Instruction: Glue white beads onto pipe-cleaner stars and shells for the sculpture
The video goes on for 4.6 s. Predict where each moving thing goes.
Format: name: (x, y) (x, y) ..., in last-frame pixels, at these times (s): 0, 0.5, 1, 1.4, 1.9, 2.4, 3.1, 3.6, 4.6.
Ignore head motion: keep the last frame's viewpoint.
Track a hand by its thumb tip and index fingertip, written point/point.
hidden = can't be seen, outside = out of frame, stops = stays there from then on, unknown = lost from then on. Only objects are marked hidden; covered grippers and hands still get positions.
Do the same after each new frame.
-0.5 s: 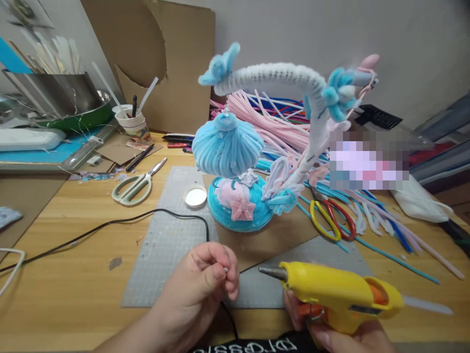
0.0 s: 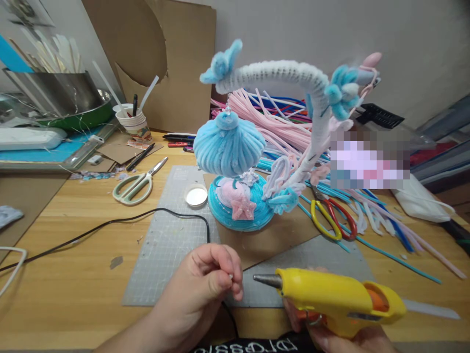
yellow hot glue gun: (334, 297) (331, 301) (326, 306) (324, 306) (323, 305) (322, 304) (321, 303) (322, 303) (355, 298)
small white bead: (231, 276) (233, 281) (236, 287) (236, 290) (236, 290) (235, 289) (234, 290) (235, 289) (228, 271)
left hand: (236, 276)/(229, 275) (236, 278)/(222, 275) (236, 284)/(227, 287) (237, 286)/(227, 294) (237, 288)/(229, 298) (236, 286)/(230, 296) (232, 284)/(225, 299) (234, 287)/(228, 299) (222, 264)/(214, 276)

